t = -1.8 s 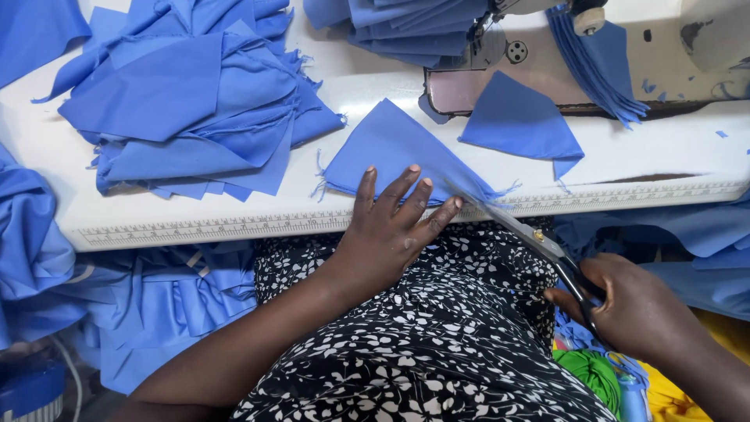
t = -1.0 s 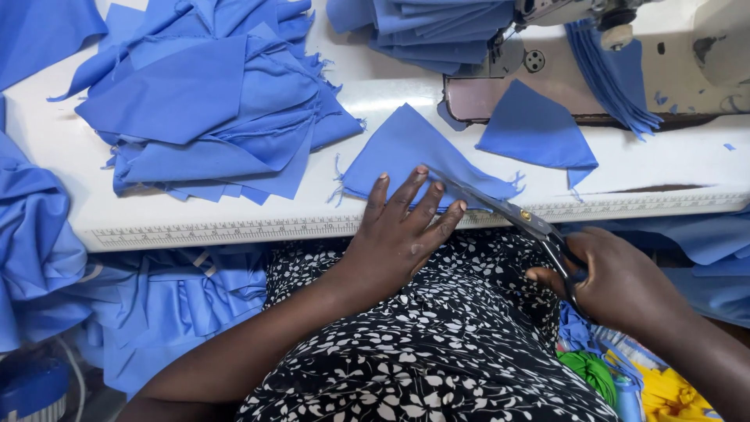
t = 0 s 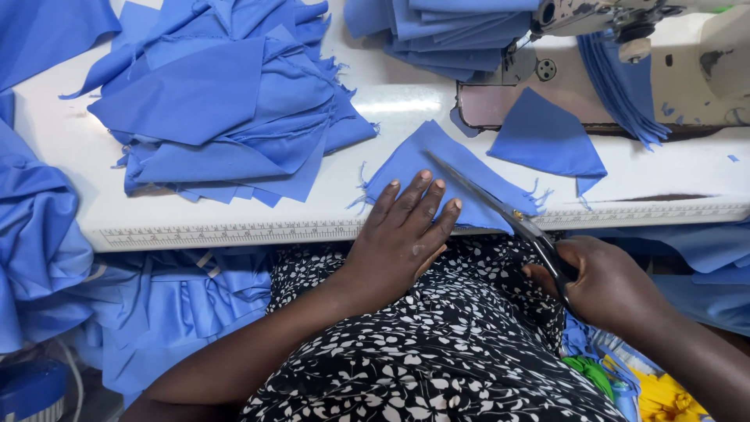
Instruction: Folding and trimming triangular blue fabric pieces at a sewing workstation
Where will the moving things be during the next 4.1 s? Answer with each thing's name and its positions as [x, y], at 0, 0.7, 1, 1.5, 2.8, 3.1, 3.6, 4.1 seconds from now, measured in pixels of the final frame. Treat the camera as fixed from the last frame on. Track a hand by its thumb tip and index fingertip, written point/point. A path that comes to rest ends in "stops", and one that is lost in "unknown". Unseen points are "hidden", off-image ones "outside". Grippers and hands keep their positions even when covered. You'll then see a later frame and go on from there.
large black-handled scissors: [520, 220] [502, 207] [505, 208] [644, 261] [644, 268] [650, 278] [626, 240] [577, 255]
layered blue fabric triangle: [431, 173] [430, 177] [431, 169] [405, 165] [405, 165] [405, 165] [411, 174] [439, 175]
blue fabric offcut strip: hidden hidden [508, 189] [508, 189] [509, 189] [519, 171] [550, 175] [550, 175]
left hand: [445, 243]/[460, 205] [444, 246]/[461, 210] [449, 250]/[464, 210] [522, 195]/[503, 194] [490, 176]/[481, 181] [542, 227]/[549, 222] [431, 222]/[422, 200] [467, 228]/[469, 195]
right hand: [526, 270]/[561, 281] [501, 260]/[544, 274] [508, 262]/[518, 271] [587, 319]/[594, 344] [589, 331]/[608, 352] [594, 336]/[616, 357] [579, 311]/[604, 314] [579, 321]/[594, 322]

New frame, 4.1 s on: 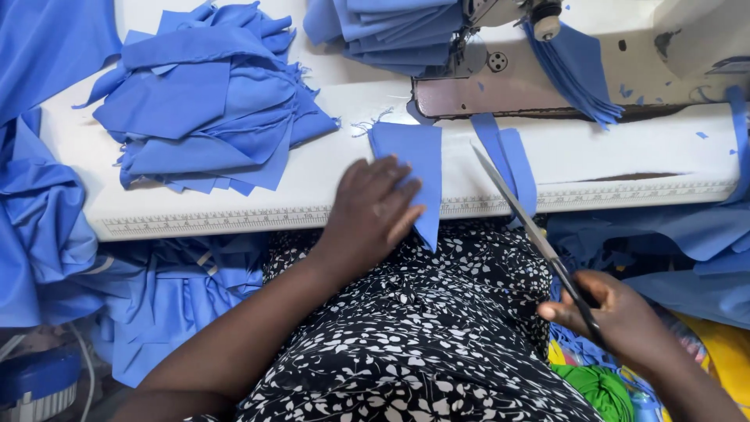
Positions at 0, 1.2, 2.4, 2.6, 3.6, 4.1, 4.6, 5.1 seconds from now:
large black-handled scissors: [540, 240] [491, 214] [470, 199] [462, 194] [607, 312] [665, 157] [659, 103] [659, 103]
layered blue fabric triangle: [412, 173] [420, 189] [419, 189] [420, 195] [417, 194] [420, 201] [516, 186] [638, 93]
blue fabric offcut strip: [507, 164] [507, 164] [507, 164] [507, 164] [566, 273] hidden hidden hidden
small blue fabric corner offcut: hidden hidden hidden [417, 152] [594, 279] hidden hidden hidden
left hand: [419, 212]/[418, 180] [410, 232]/[420, 204] [406, 227]/[419, 202] [406, 230]/[419, 203] [419, 224]/[426, 202] [403, 176]/[390, 157] [514, 175]/[502, 151] [609, 54]/[602, 28]
right hand: [543, 305]/[562, 307] [491, 272]/[540, 264] [481, 248]/[510, 257] [458, 255]/[509, 252] [571, 312]/[553, 336] [641, 202]/[661, 230] [518, 225]/[544, 160] [637, 115]/[677, 87]

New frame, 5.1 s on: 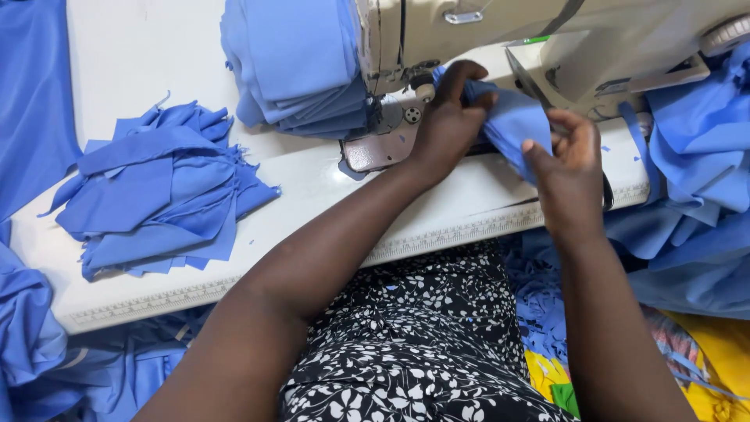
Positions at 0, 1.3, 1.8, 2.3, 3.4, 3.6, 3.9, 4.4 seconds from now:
layered blue fabric triangle: [516, 127] [474, 103] stops
blue fabric wedge: [143, 148] [139, 153] [238, 170] [372, 239] [335, 225] stops
darker blue fabric wedge: [120, 200] [120, 200] [120, 200] [120, 200] [120, 200] [128, 187] [92, 167] [327, 245]
left hand: [491, 97]/[481, 77] [176, 152]/[166, 147] [205, 165]/[230, 156] [291, 231]/[335, 233] [273, 222]/[268, 201] [156, 223]/[144, 210] [48, 191]/[52, 195] [286, 244]/[286, 234]
right hand: [524, 144]/[550, 116] [436, 221]/[440, 192] [369, 262]/[350, 228] [381, 243]/[369, 215] [410, 243]/[423, 199] [418, 246]/[428, 207] [405, 256]/[408, 225] [330, 268]/[326, 227]

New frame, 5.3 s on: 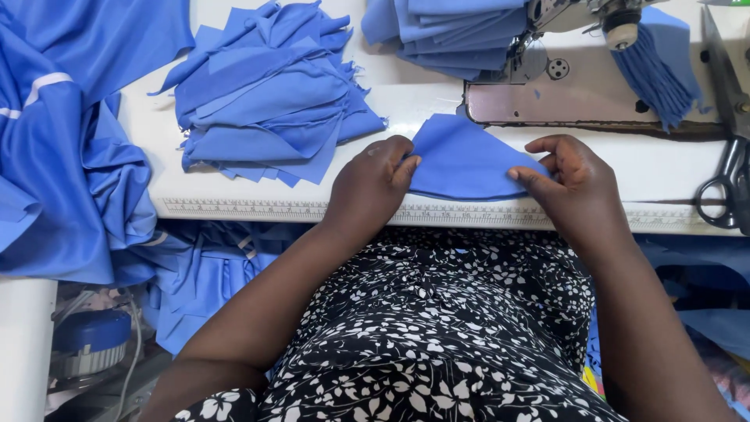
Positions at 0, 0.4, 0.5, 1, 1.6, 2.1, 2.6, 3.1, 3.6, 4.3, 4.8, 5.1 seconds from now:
large black-handled scissors: [738, 123] [738, 123] [738, 123] [738, 123] [738, 123] [738, 123] [694, 189] [513, 247] [428, 230] [671, 182] outside outside
blue fabric triangle: hidden hidden [259, 87] [270, 87] [264, 124] [411, 236] [319, 163] [306, 155] [321, 204] [338, 187] [433, 205] [543, 215]
blue fabric triangle: hidden hidden hidden hidden hidden [383, 265] [365, 238] [322, 221] [362, 210] [373, 202] [443, 222] [418, 265]
left hand: [414, 160]/[411, 156] [443, 189]/[452, 141] [461, 221]/[467, 156] [258, 77]/[262, 76] [227, 113]/[227, 101] [399, 211]/[404, 207] [294, 131]/[294, 131] [272, 112]/[276, 109] [323, 163]/[318, 156] [351, 171]/[355, 173] [424, 208]/[434, 209] [464, 223]/[475, 185]
right hand: [514, 171]/[527, 155] [503, 181]/[526, 154] [505, 185]/[541, 154] [554, 166]/[568, 159] [549, 190]/[569, 167] [463, 260]/[458, 239] [697, 200]/[690, 216] [565, 319]/[530, 308] [494, 288]/[466, 288] [647, 258]/[645, 244] [575, 204]/[594, 163] [549, 194]/[547, 185]

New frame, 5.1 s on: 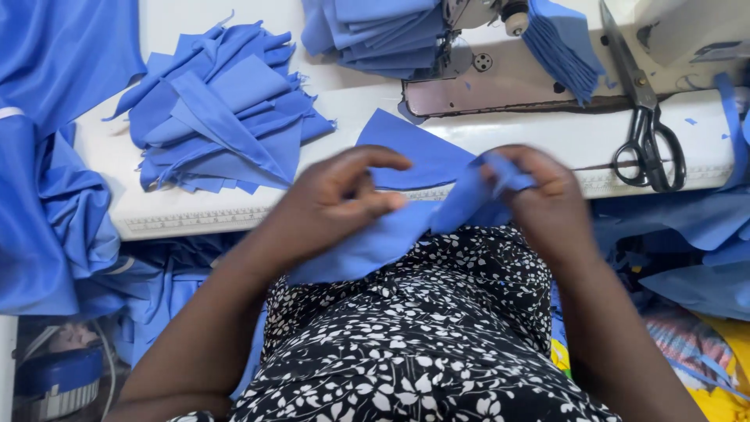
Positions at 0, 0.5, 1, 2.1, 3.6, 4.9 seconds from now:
blue fabric triangle: [483, 193] [475, 172] [412, 155] [414, 156] [422, 155] [422, 155]
blue fabric triangle: [363, 249] [372, 258] hidden [332, 167] [333, 169] [359, 230]
left hand: [400, 203]/[407, 168] [412, 191]/[418, 199] [365, 142]/[366, 134] [392, 177]/[389, 159] [388, 179]/[384, 162] [322, 179]/[366, 166]
right hand: [484, 173]/[481, 165] [525, 146]/[501, 137] [479, 157]/[483, 161] [473, 165]/[487, 164] unknown

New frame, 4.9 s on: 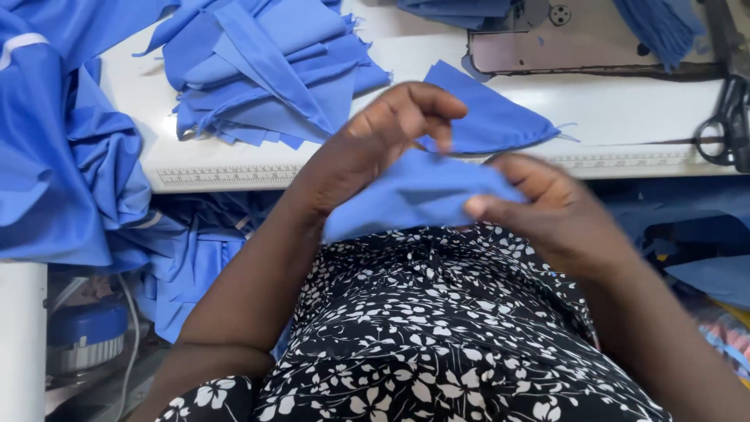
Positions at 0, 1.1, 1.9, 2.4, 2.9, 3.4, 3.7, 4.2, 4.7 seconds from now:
blue fabric triangle: [422, 197] [474, 125] [484, 125] [477, 124] [490, 126] [476, 127] stops
folded blue fabric triangle: [267, 64] [267, 64] [267, 64] [267, 64] [267, 64] [278, 92] [249, 58] [490, 178] [484, 219]
left hand: [411, 131]/[450, 122] [445, 94]/[432, 96] [505, 149]/[503, 87] [501, 151]/[503, 90] [507, 150]/[503, 88] [241, 36]/[216, 51] outside [481, 131]/[507, 115] [485, 225]/[474, 201]
right hand: [470, 215]/[470, 200] [547, 135]/[555, 144] [558, 135]/[576, 152] [482, 188]/[506, 122] [521, 188]/[548, 126] [591, 184]/[596, 157] [587, 191]/[580, 179] [514, 189]/[462, 162] [522, 198]/[517, 191]

